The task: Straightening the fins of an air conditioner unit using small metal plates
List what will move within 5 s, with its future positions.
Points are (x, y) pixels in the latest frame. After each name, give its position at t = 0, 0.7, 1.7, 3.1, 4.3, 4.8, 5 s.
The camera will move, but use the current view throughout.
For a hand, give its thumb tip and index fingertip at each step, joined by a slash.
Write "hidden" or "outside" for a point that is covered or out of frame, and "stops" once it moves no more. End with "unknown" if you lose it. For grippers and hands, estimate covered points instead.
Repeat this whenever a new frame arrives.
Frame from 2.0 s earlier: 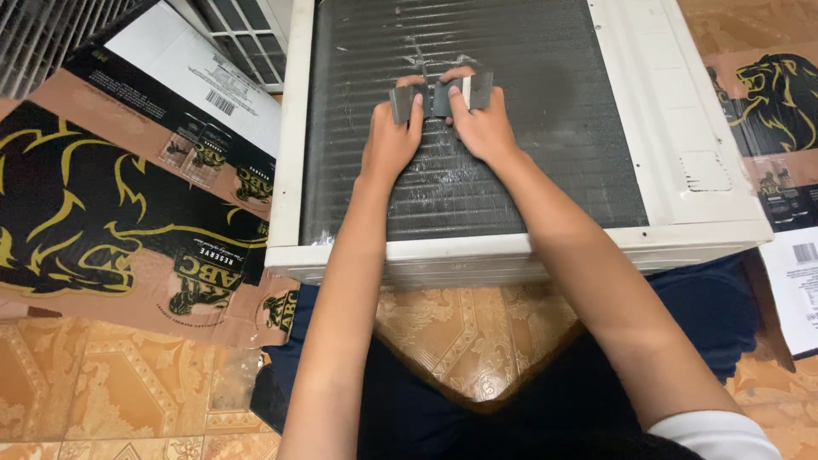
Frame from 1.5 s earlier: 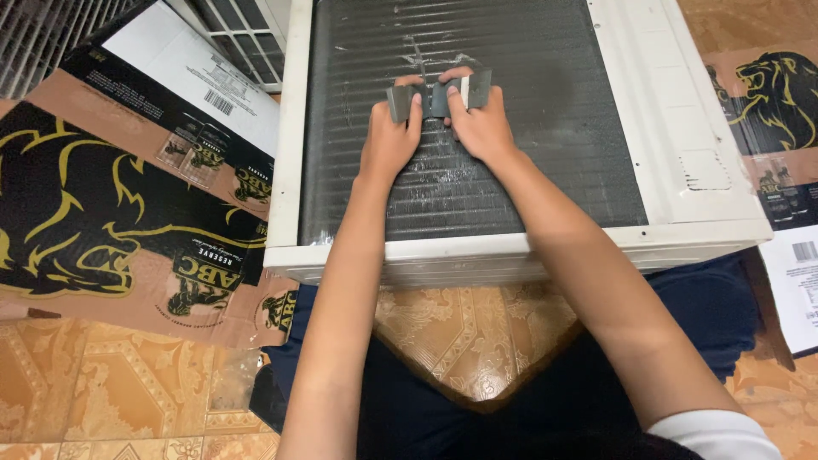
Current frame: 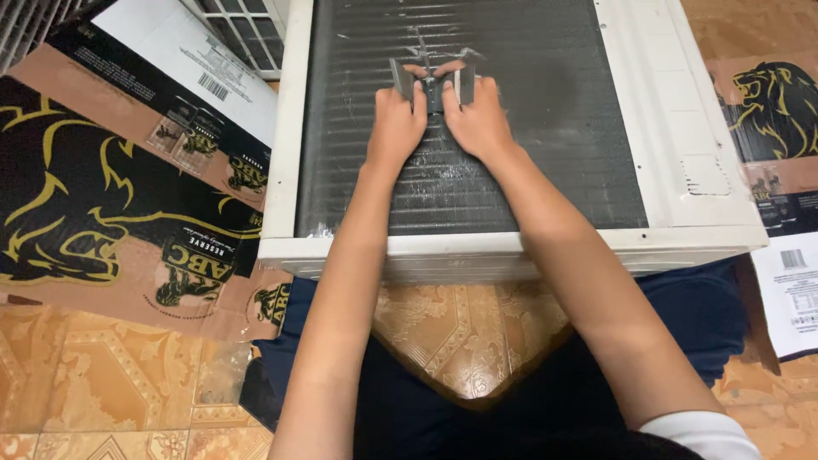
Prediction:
grey metal plate with white stripe: (459, 86) (461, 89) (460, 95) (466, 91) (462, 83) (506, 53) (515, 50)
left hand: (416, 87)/(425, 76) (418, 87)/(427, 75) (421, 89)/(430, 77) (419, 89)/(426, 77) (424, 84)/(430, 70) (425, 75)/(433, 58) (431, 79)/(441, 69)
right hand: (450, 87)/(437, 78) (452, 88)/(438, 80) (450, 90)/(435, 81) (457, 90)/(441, 79) (454, 84)/(441, 72) (492, 38)/(485, 28) (510, 30)/(491, 40)

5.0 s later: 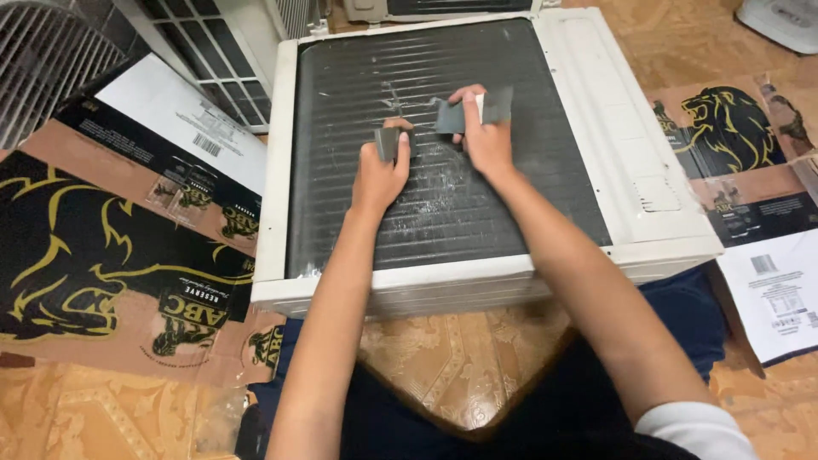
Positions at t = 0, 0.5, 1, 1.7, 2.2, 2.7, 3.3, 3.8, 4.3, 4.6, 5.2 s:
plain grey metal plate: (391, 143) (394, 133) (391, 112) (399, 131) (402, 134) (402, 134) (401, 127) (398, 129) stops
grey metal plate with white stripe: (474, 111) (487, 114) (480, 96) (464, 131) (463, 132) (461, 133) (458, 134) (456, 134) (451, 136) (465, 125) (461, 130)
left hand: (403, 139)/(411, 130) (409, 130)/(415, 125) (407, 117)/(410, 102) (411, 131)/(419, 124) (413, 134)/(421, 128) (413, 135)/(422, 130) (414, 135)/(423, 125) (411, 136)/(419, 127) stops
right hand: (468, 95)/(453, 104) (482, 92)/(469, 118) (461, 106)/(464, 90) (449, 136)/(454, 124) (448, 138)/(450, 126) (448, 139)/(449, 128) (447, 142)/(446, 132) (443, 143)/(441, 137) (441, 146)/(437, 137) (452, 140)/(449, 128) (447, 140)/(443, 138)

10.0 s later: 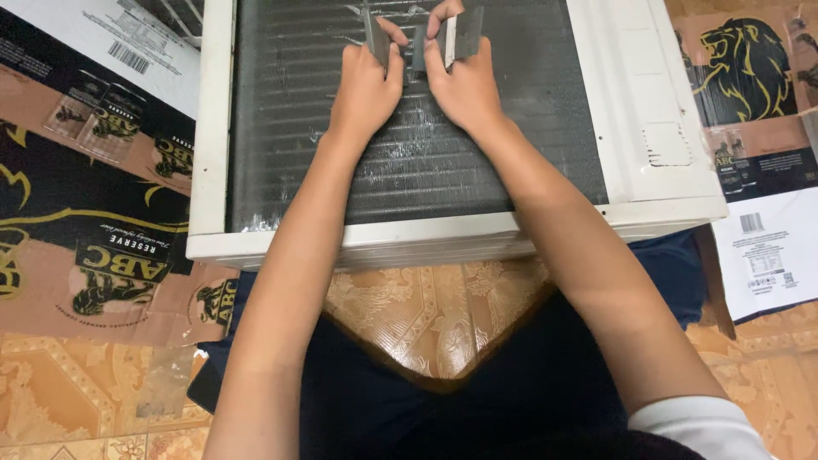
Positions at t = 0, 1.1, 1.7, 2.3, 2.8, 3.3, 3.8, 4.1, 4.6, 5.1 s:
plain grey metal plate: (378, 40) (377, 37) (364, 39) (358, 40) (353, 30) (359, 41) (356, 40) (342, 26) (364, 44) (356, 31)
grey metal plate with white stripe: (451, 40) (457, 38) (467, 32) (467, 36) (463, 37) (472, 25) (465, 35) (464, 36) (483, 18) (472, 35)
left hand: (391, 51)/(405, 42) (394, 43)/(406, 39) (383, 43)/(392, 39) (378, 45)/(386, 40) (376, 24)/(384, 22) (377, 44)/(386, 42) (376, 44)/(384, 41) (362, 19)/(381, 21) (386, 50)/(395, 45) (381, 25)/(389, 19)
right hand: (430, 43)/(429, 35) (440, 47)/(438, 38) (446, 44)/(446, 29) (444, 52)/(442, 37) (441, 53)/(438, 41) (439, 35)/(444, 16) (442, 53)/(440, 39) (441, 54)/(440, 40) (449, 23)/(451, 13) (450, 54)/(446, 43)

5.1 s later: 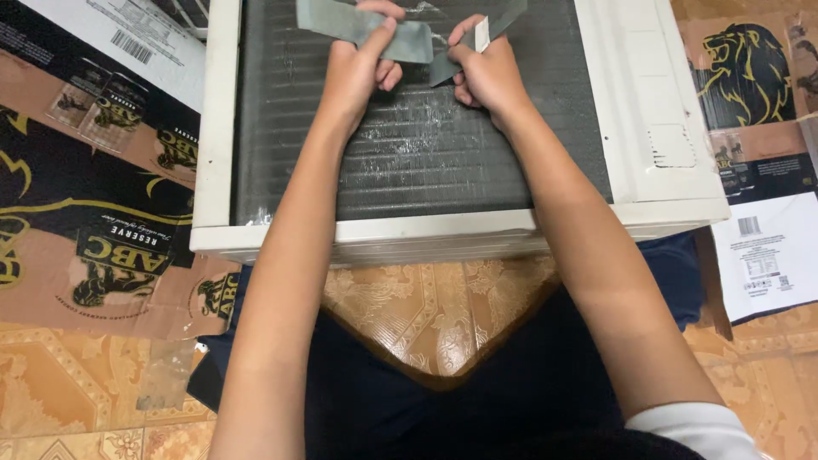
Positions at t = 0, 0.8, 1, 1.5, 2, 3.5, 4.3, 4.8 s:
plain grey metal plate: (364, 28) (372, 44) (372, 39) (374, 42) (370, 37) (378, 43) (371, 37) (377, 44)
left hand: (389, 23)/(398, 17) (391, 51)/(398, 44) (393, 45)/(402, 40) (394, 49)/(402, 43) (394, 40)/(402, 33) (397, 49)/(405, 44) (394, 38)/(404, 30) (396, 50)/(405, 46)
right hand: (457, 54)/(454, 43) (454, 45)/(453, 27) (453, 55)/(451, 38) (459, 43)/(459, 22) (457, 52)/(455, 34) (459, 30)/(458, 22) (447, 47)/(447, 41) (452, 41)/(450, 32)

